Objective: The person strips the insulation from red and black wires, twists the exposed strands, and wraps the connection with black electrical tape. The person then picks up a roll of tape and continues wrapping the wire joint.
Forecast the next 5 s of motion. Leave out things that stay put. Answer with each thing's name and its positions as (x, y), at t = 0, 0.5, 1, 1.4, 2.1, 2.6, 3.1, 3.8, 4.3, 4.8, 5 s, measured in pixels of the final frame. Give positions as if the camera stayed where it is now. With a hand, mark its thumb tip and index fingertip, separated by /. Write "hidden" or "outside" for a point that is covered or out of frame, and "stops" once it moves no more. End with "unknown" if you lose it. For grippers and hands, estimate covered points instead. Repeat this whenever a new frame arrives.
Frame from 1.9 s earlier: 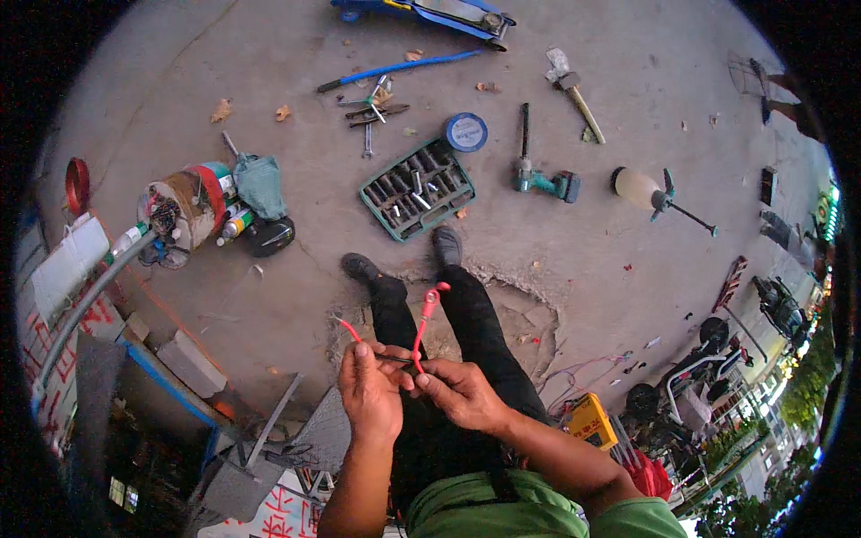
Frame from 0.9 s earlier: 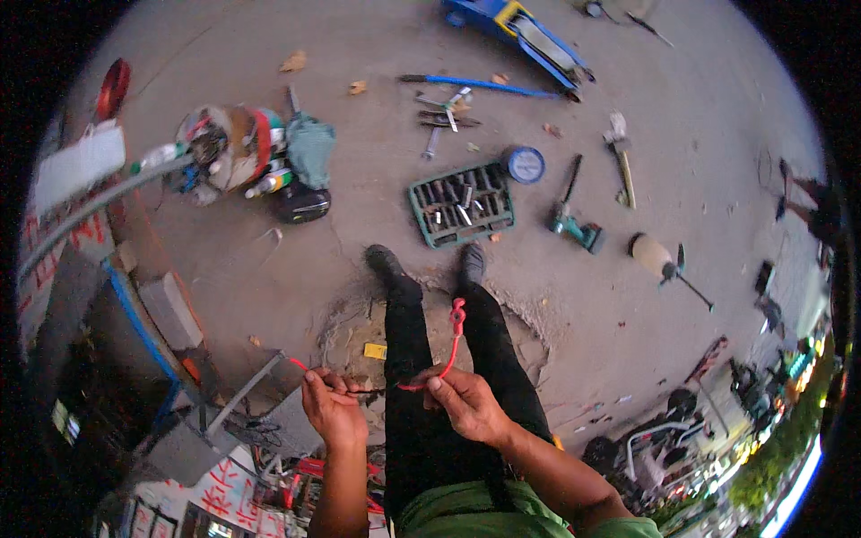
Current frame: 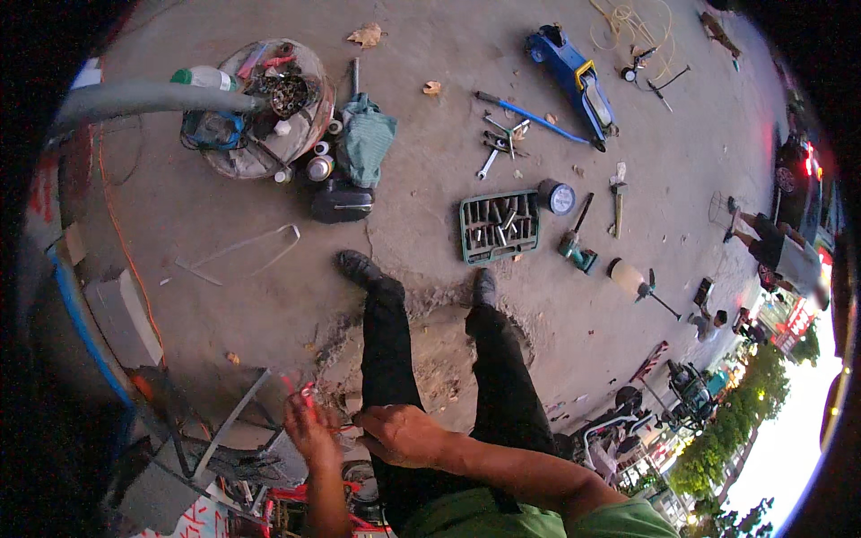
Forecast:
red and black wire with ring terminals: (304, 397) (352, 405) (403, 386) (406, 391) (401, 381) (302, 438) outside outside (736, 499) (745, 482) (748, 484)
roll of black electrical tape: (285, 52) (285, 52) (285, 52) hidden hidden (335, 488) outside (755, 500) (743, 489) (754, 463) (755, 467)
left hand: (293, 396)/(310, 394) (349, 404)/(352, 405) (402, 390)/(402, 397) (405, 397)/(407, 399) (405, 393)/(403, 394) (306, 446)/(306, 437) unknown
right hand: (368, 438)/(366, 422) (408, 335)/(410, 324) (403, 318)/(405, 307) (359, 208)/(359, 199) (290, 63)/(273, 58) (401, 507)/(335, 459) outside (728, 504)/(748, 498) (730, 500)/(729, 492) (741, 466)/(747, 452) (744, 467)/(749, 455)

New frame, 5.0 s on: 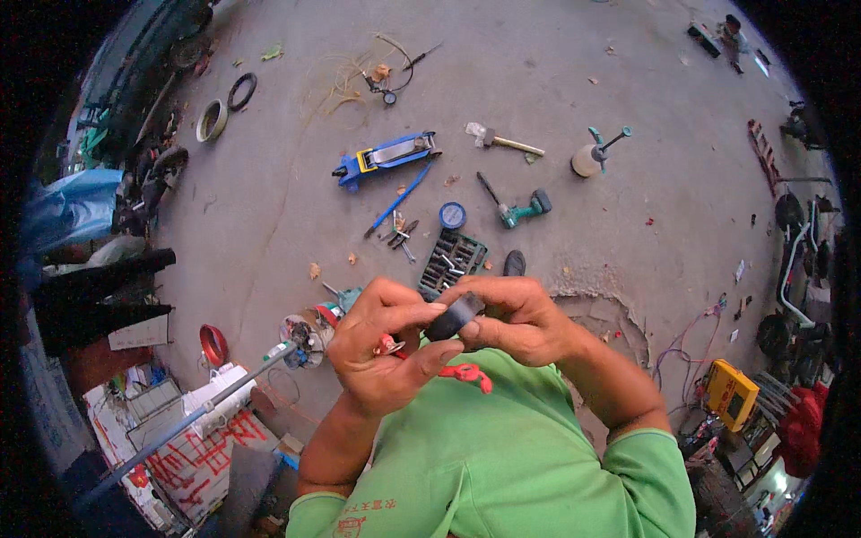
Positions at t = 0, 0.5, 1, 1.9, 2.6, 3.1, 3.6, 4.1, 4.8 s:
red and black wire with ring terminals: (437, 366) (399, 371) (376, 371) (364, 375) (366, 373) (398, 384) (397, 393) (418, 387) (399, 395)
roll of black electrical tape: (455, 316) (432, 325) (415, 319) (410, 323) (412, 334) (426, 351) (435, 357) (441, 354) (437, 366)
left hand: (458, 346)/(437, 306) (430, 352)/(424, 298) (415, 348)/(385, 306) (414, 349)/(376, 319) (406, 350)/(387, 314) (423, 362)/(418, 329) (430, 369)/(422, 337) (436, 368)/(436, 334) (425, 372)/(415, 348)
right hand: (466, 327)/(441, 307) (459, 323)/(443, 288) (435, 329)/(418, 301) (432, 325)/(417, 297) (446, 341)/(423, 314) (458, 358)/(433, 356) (477, 364)/(444, 367) (461, 360)/(439, 362) (471, 384)/(448, 373)

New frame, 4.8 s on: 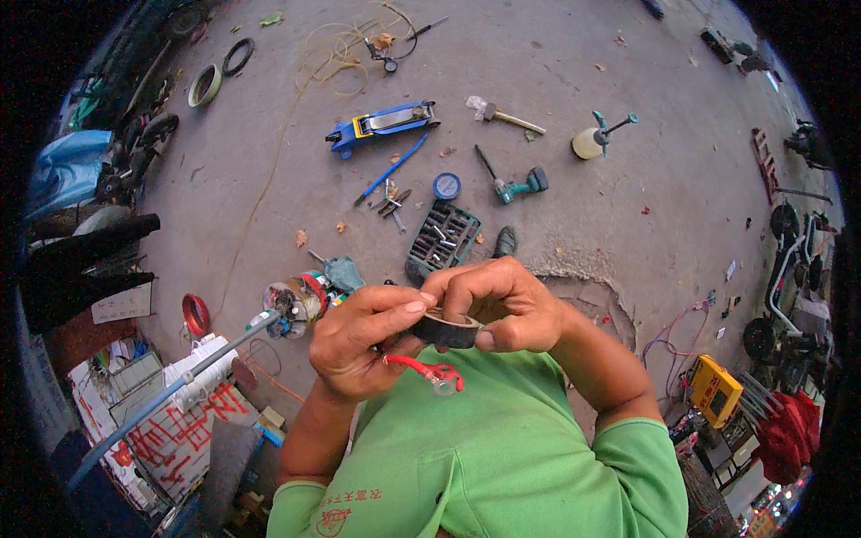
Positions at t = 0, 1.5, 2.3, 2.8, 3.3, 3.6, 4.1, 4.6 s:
red and black wire with ring terminals: (401, 360) (405, 349) (391, 349) (395, 370) (384, 374) (413, 379) (421, 398) (424, 395)
roll of black electrical tape: (447, 328) (445, 307) (433, 307) (438, 324) (436, 319) (443, 331) (457, 334) (462, 327)
left hand: (430, 336)/(423, 306) (438, 334)/(436, 281) (439, 329)/(428, 289) (438, 342)/(432, 310) (432, 339)/(419, 311) (451, 369)/(441, 330) (460, 360)/(440, 339) (458, 354)/(443, 337)
right hand: (483, 350)/(456, 337) (473, 306)/(449, 303) (465, 307)/(438, 313) (472, 324)/(447, 332) (461, 333)/(437, 321) (464, 346)/(443, 316) (473, 351)/(452, 321) (472, 348)/(451, 314)

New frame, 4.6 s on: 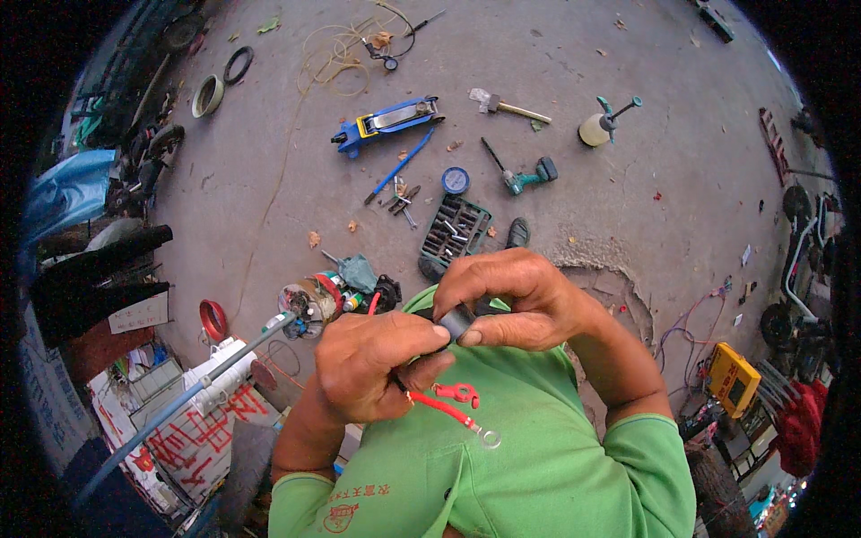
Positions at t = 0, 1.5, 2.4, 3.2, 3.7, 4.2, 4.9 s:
red and black wire with ring terminals: (416, 395) (419, 390) (415, 381) (411, 348) (416, 334) (436, 301) (396, 260)
roll of black electrical tape: (453, 327) (452, 328) (454, 319) (454, 286) (457, 266) (455, 255) (471, 275)
left hand: (452, 353)/(432, 337) (457, 362)/(445, 345) (464, 360)/(440, 334) (445, 313)/(419, 297) (426, 296)/(418, 272) (423, 290)/(411, 271) (426, 253)/(426, 255)
right hand: (465, 347)/(443, 314) (468, 345)/(442, 313) (466, 340)/(440, 305) (471, 309)/(461, 268) (467, 298)/(469, 266) (463, 296)/(464, 266) (486, 305)/(490, 275)

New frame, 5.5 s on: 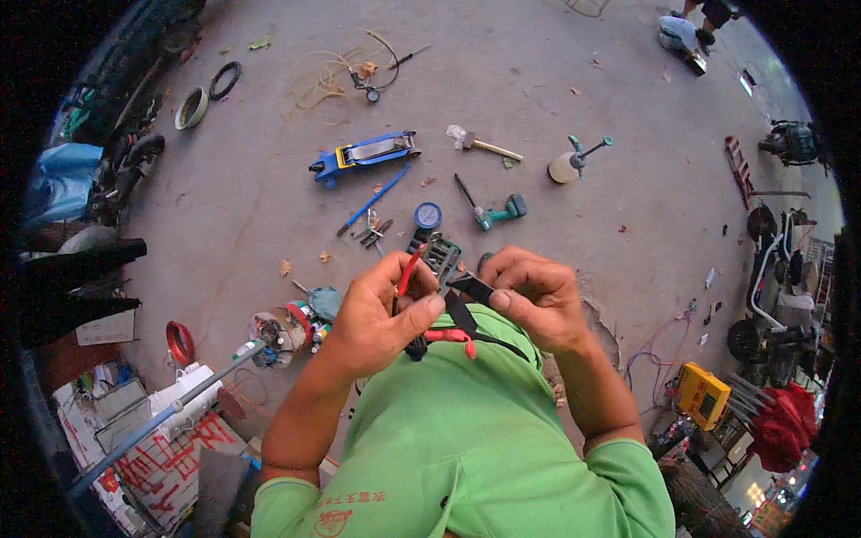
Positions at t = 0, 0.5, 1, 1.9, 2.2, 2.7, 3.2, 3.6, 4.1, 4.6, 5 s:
red and black wire with ring terminals: (404, 292) (451, 297) (453, 319) (457, 330) (456, 329) (445, 309) (444, 307) (444, 324) (411, 345) (412, 339) (403, 308)
roll of black electrical tape: (478, 291) (481, 281) (454, 287) (452, 304) (455, 306) (467, 333) (467, 327) (441, 274) (437, 367) (453, 333) (436, 325)
left hand: (440, 303)/(429, 287) (445, 309)/(450, 303) (441, 329)/(419, 279) (443, 350)/(434, 318) (442, 345)/(441, 326) (432, 325)/(439, 311) (424, 330)/(437, 313) (426, 331)/(423, 324) (394, 355)/(393, 342) (397, 349)/(391, 323) (392, 317)/(390, 296)
right hand: (492, 302)/(497, 302) (491, 288)/(486, 282) (472, 311)/(466, 301) (476, 335)/(466, 327) (478, 342)/(469, 327) (473, 363)/(474, 339) (478, 331)/(473, 327) (453, 287)/(466, 283) (451, 312)/(423, 263) (438, 351)/(428, 331) (419, 337)/(414, 313)

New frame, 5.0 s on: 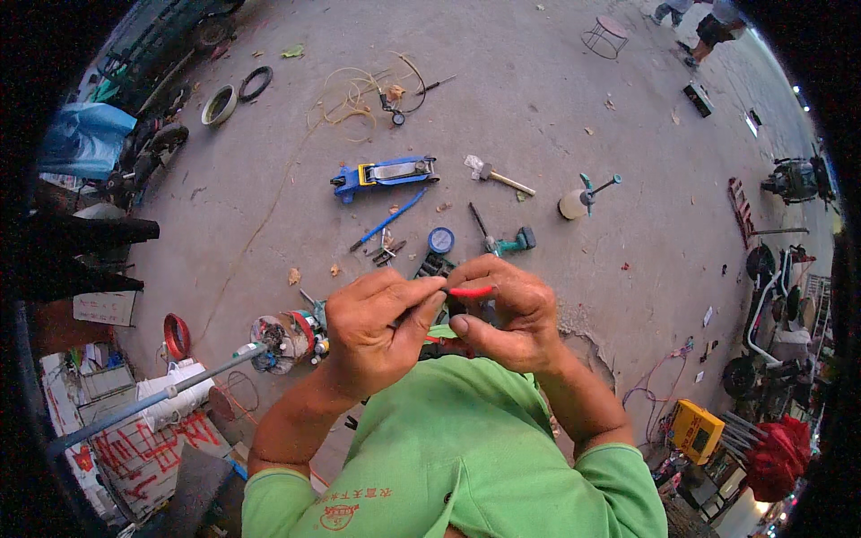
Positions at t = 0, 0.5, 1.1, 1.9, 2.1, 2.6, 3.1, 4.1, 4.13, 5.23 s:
red and black wire with ring terminals: (448, 291) (456, 279) (472, 281) (442, 283) (452, 277) (448, 274) (445, 285) (438, 301) (438, 299) (440, 276)
roll of black electrical tape: (474, 311) (471, 307) (481, 301) (440, 261) (434, 258) (425, 277) (415, 300) (428, 282) (427, 281) hidden
left hand: (435, 300)/(439, 277) (432, 303)/(449, 271) (469, 327)/(466, 276) (419, 253)/(417, 255) (442, 293)/(445, 269) (444, 284)/(441, 274) (430, 310)/(442, 281) (424, 285)/(426, 275) (418, 284)/(417, 267) (430, 286)/(433, 270)
right hand: (457, 321)/(456, 298) (483, 266)/(466, 291) (491, 273)/(478, 288) (465, 270)/(462, 285) (465, 265)/(462, 281) (462, 272)/(461, 275) (467, 273)/(464, 279) (463, 289)/(463, 290) (463, 288)/(462, 292) (450, 278)/(451, 280)

